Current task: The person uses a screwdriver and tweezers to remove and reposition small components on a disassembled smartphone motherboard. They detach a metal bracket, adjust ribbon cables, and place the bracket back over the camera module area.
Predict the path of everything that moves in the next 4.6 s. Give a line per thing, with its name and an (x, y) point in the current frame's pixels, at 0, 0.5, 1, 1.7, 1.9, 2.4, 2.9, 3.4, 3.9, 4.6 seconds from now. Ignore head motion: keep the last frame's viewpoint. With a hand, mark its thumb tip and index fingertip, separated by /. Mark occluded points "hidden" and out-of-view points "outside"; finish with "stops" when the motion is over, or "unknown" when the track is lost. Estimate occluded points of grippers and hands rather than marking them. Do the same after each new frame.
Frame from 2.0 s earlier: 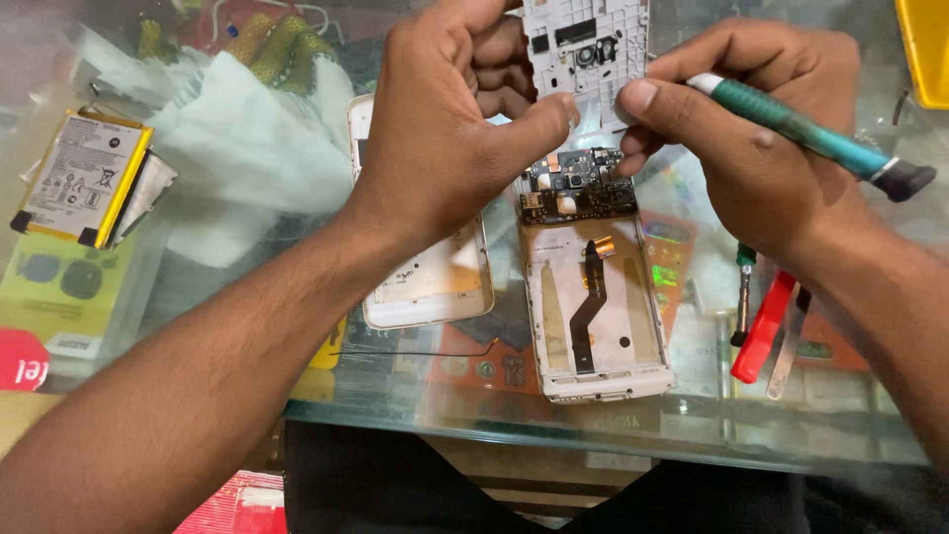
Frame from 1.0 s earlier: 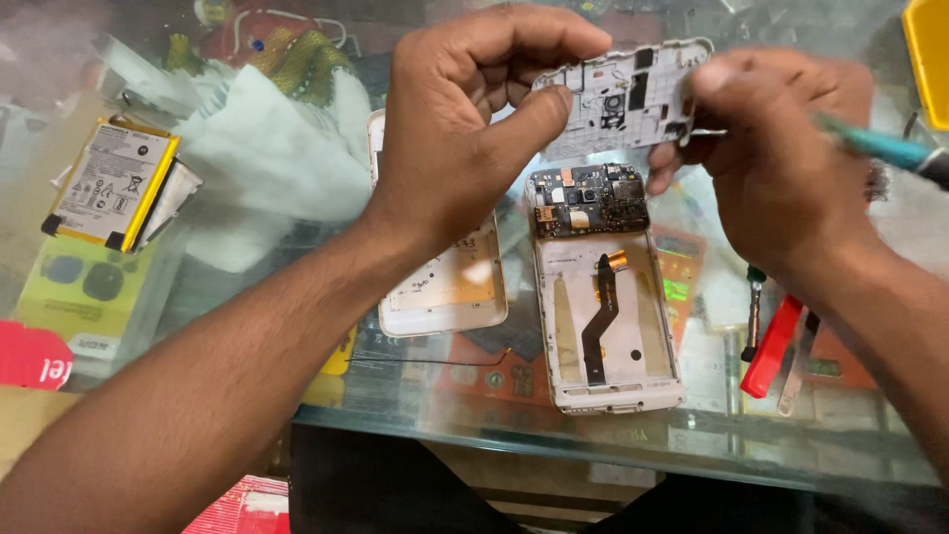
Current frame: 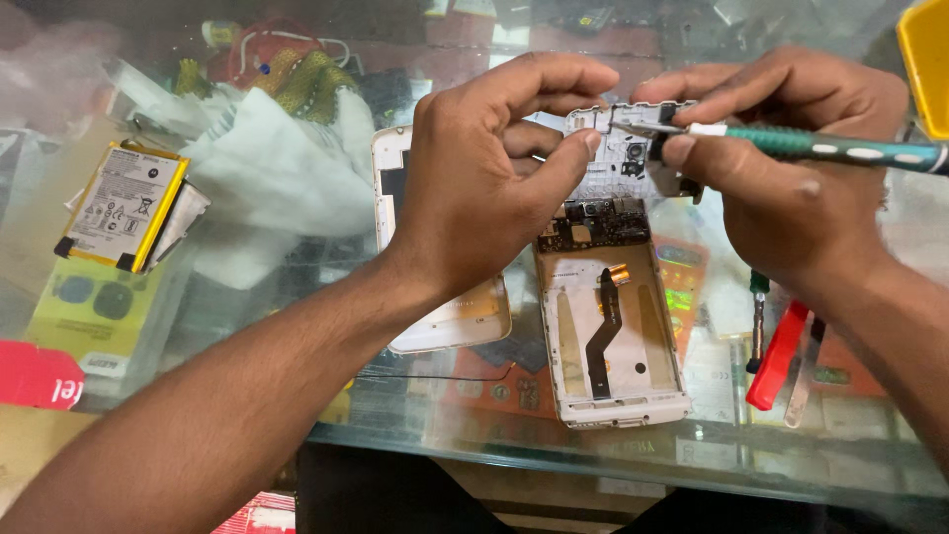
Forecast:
white plastic phone camera bracket: (630, 153) (629, 159) (630, 158) (624, 152) (633, 144) (633, 142) (631, 148) (623, 148) (619, 140) (613, 144)
teal-handled screwdriver with black cap: (786, 144) (782, 153) (781, 154) (776, 157) (785, 144) (784, 143) (790, 140) (809, 140) (786, 155) (786, 163)
left hand: (587, 133)/(604, 83) (588, 142)/(598, 89) (593, 137)/(599, 91) (588, 140)/(591, 76) (580, 158)/(589, 64) (584, 144)/(586, 73) (569, 144)/(606, 70) (579, 130)/(595, 87) (570, 122)/(579, 90) (593, 161)/(612, 87)
right hand: (685, 141)/(702, 129) (670, 145)/(697, 137) (675, 136)/(709, 138) (668, 143)/(691, 133) (684, 131)/(707, 128) (686, 131)/(706, 123) (683, 131)/(709, 122) (714, 128)/(720, 131) (672, 146)/(696, 135) (651, 153)/(677, 146)

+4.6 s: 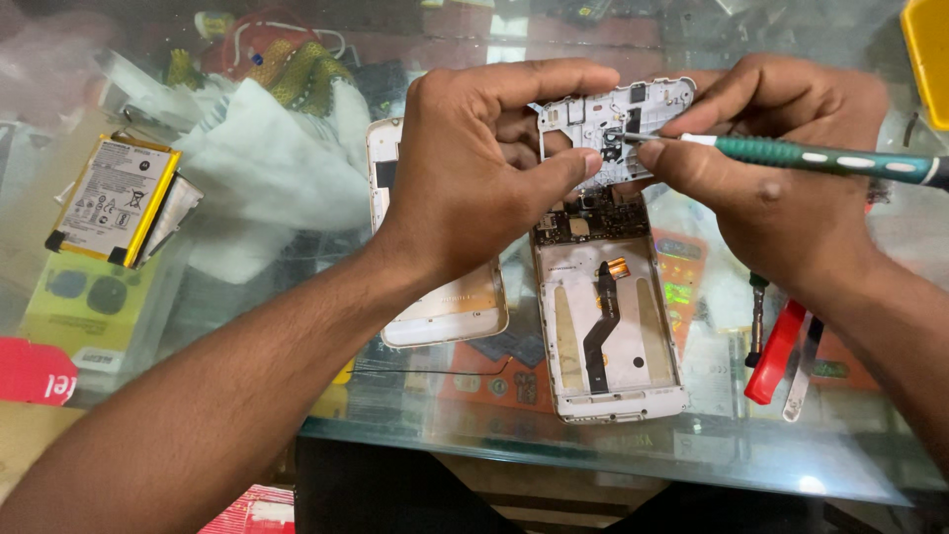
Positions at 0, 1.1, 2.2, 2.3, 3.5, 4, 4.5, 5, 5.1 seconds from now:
white plastic phone camera bracket: (611, 136) (612, 140) (611, 140) (614, 138) (599, 141) (622, 202) (634, 191) (624, 190) (622, 195)
teal-handled screwdriver with black cap: (786, 154) (790, 156) (779, 157) (781, 156) (667, 155) stops
metal tweezers: (810, 344) (810, 344) (810, 344) (810, 344) (810, 344) (810, 344) (855, 435) (861, 203) (862, 139)
left hand: (590, 153)/(610, 78) (574, 151)/(604, 87) (582, 150)/(603, 81) (586, 153)/(608, 83) (569, 141)/(592, 83) (586, 216)/(607, 153) (600, 207)/(589, 195) (585, 212)/(594, 162) (602, 205)/(639, 142)
right hand: (650, 145)/(676, 138) (660, 146)/(691, 150) (643, 153)/(673, 150) (653, 147)/(679, 148) (730, 60)/(744, 84) (809, 413)/(828, 351) (864, 482)/(870, 474) outside/(944, 193) (873, 131)/(854, 111)

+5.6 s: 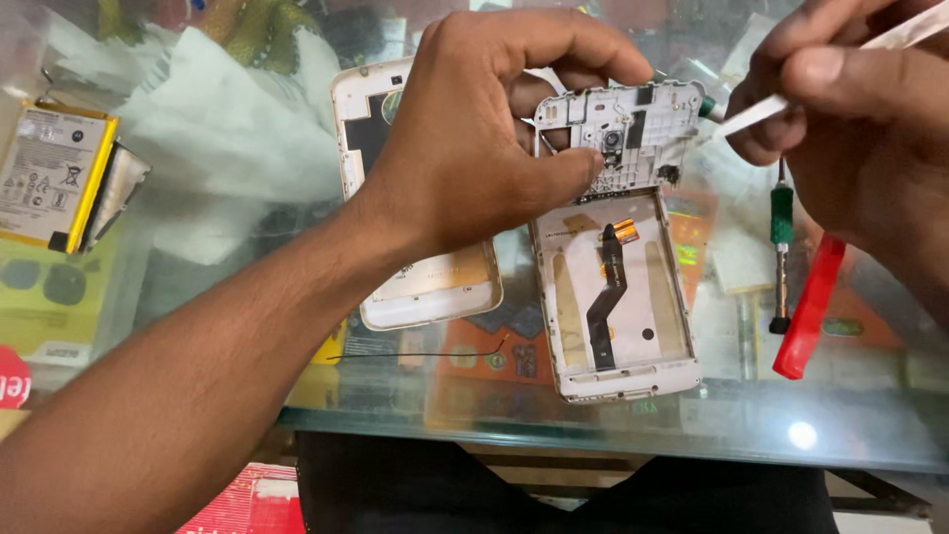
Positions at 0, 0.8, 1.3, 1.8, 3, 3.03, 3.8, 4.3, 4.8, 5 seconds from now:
white plastic phone camera bracket: (617, 141) (612, 145) (608, 144) (610, 146) (638, 168) (640, 168) (636, 158) (623, 149) (617, 140) (617, 141)
metal tweezers: (875, 47) (797, 106) (791, 113) (797, 118) (832, 188) (831, 186) (911, 94) (874, 126) (825, 163) (817, 170)
left hand: (585, 147)/(632, 85) (580, 160)/(613, 86) (586, 158)/(623, 85) (581, 158)/(619, 90) (622, 175)/(665, 106) (619, 177)/(661, 108) (608, 170)/(653, 97) (587, 172)/(619, 94) (591, 158)/(619, 79) (594, 157)/(621, 79)
right hand: (846, 13)/(782, 25) (695, 123)/(711, 100) (689, 128)/(703, 112) (702, 142)/(714, 120) (673, 150)/(688, 101) (673, 150)/(689, 101) (817, 41)/(776, 65) (810, 41)/(784, 82) (728, 145)/(760, 119) (720, 151)/(730, 139)

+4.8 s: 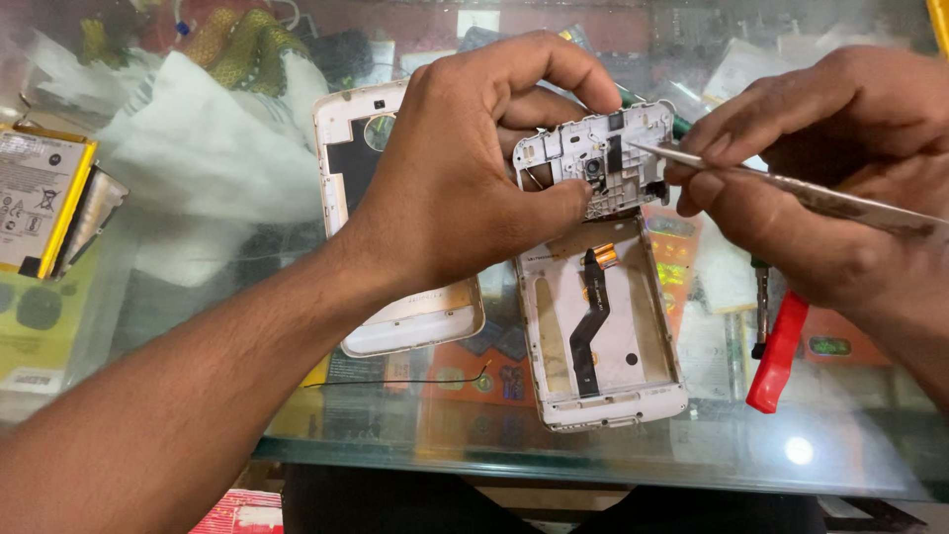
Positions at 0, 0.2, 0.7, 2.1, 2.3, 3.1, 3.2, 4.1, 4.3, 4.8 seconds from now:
metal tweezers: (801, 190) (793, 197) (795, 193) (787, 218) (787, 213) (779, 226) (781, 221) (777, 213) (781, 226) (781, 224)
right hand: (707, 170)/(737, 145) (700, 175)/(709, 164) (691, 169)/(709, 166) (668, 205)/(692, 194) (675, 202)/(694, 193) (646, 206)/(665, 202) (662, 205)/(677, 201) (664, 197)/(679, 197) (645, 203)/(658, 205) (611, 172)/(632, 171)

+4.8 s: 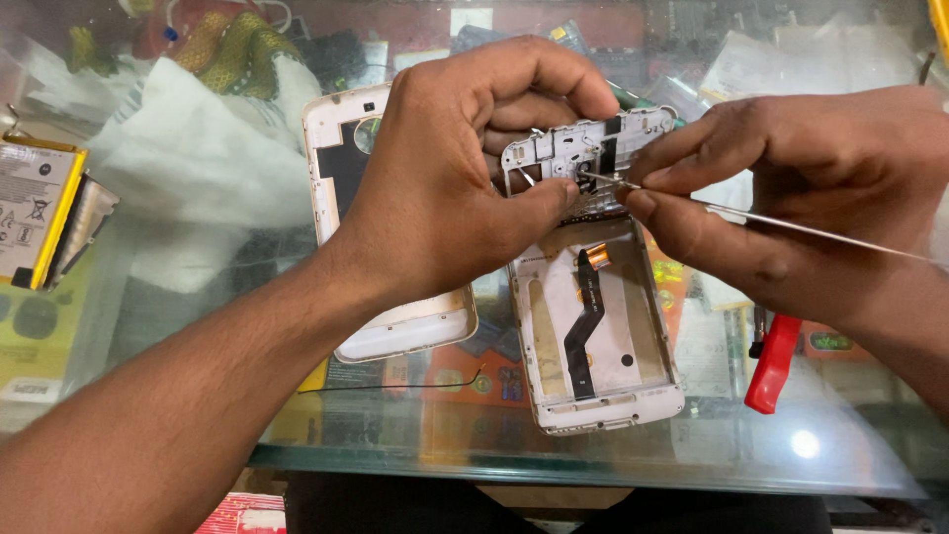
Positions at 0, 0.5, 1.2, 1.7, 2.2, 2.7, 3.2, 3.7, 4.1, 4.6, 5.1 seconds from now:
metal tweezers: (774, 221) (772, 223) (771, 223) (770, 209) (771, 211) (791, 171) (804, 171) (819, 157) (784, 200) (780, 221) (773, 261)
left hand: (569, 179)/(598, 110) (564, 183)/(598, 113) (555, 180)/(589, 115) (569, 181)/(598, 108) (561, 183)/(594, 114) (555, 184)/(590, 108) (586, 183)/(587, 174) (561, 175)/(572, 146) (567, 187)/(618, 102) stops
right hand: (602, 171)/(623, 170) (661, 208)/(675, 204) (648, 205)/(666, 197) (665, 199)/(676, 194) (650, 202)/(662, 203) (694, 169)/(709, 179) (682, 166)/(691, 161) (709, 129)/(701, 125) (679, 192)/(695, 171) (668, 213)/(688, 211) (646, 241)/(662, 226)

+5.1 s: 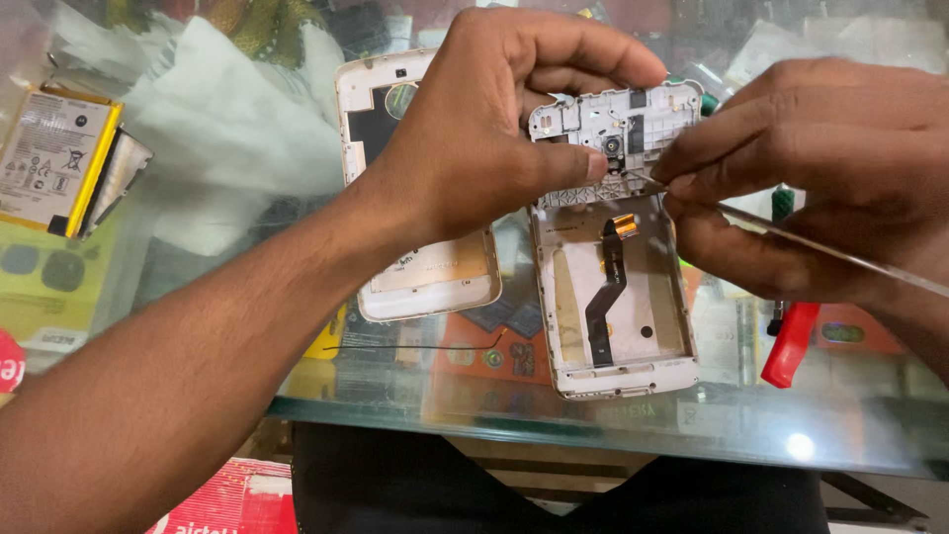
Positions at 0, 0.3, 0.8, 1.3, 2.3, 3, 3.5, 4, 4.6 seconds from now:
white plastic phone camera bracket: (617, 145) (617, 143) (615, 152) (613, 135) (641, 93) stops
metal tweezers: (798, 239) (800, 216) (788, 242) (792, 269) (834, 115) (880, 72) (883, 63) (879, 71) (880, 75)
left hand: (595, 172)/(651, 80) (598, 170)/(655, 75) (597, 172)/(654, 90) (595, 163)/(656, 64) (618, 166)/(646, 94) (616, 102)/(624, 97) (622, 97)/(625, 88) (624, 99)/(625, 88) (612, 101)/(623, 87)
right hand: (670, 218)/(689, 202) (679, 209)/(695, 201) (667, 232)/(684, 208) (679, 240)/(686, 196) (722, 89)/(759, 72) (795, 37)/(776, 39) (800, 34)/(779, 27) (797, 23)/(764, 37) (803, 24)/(780, 38)

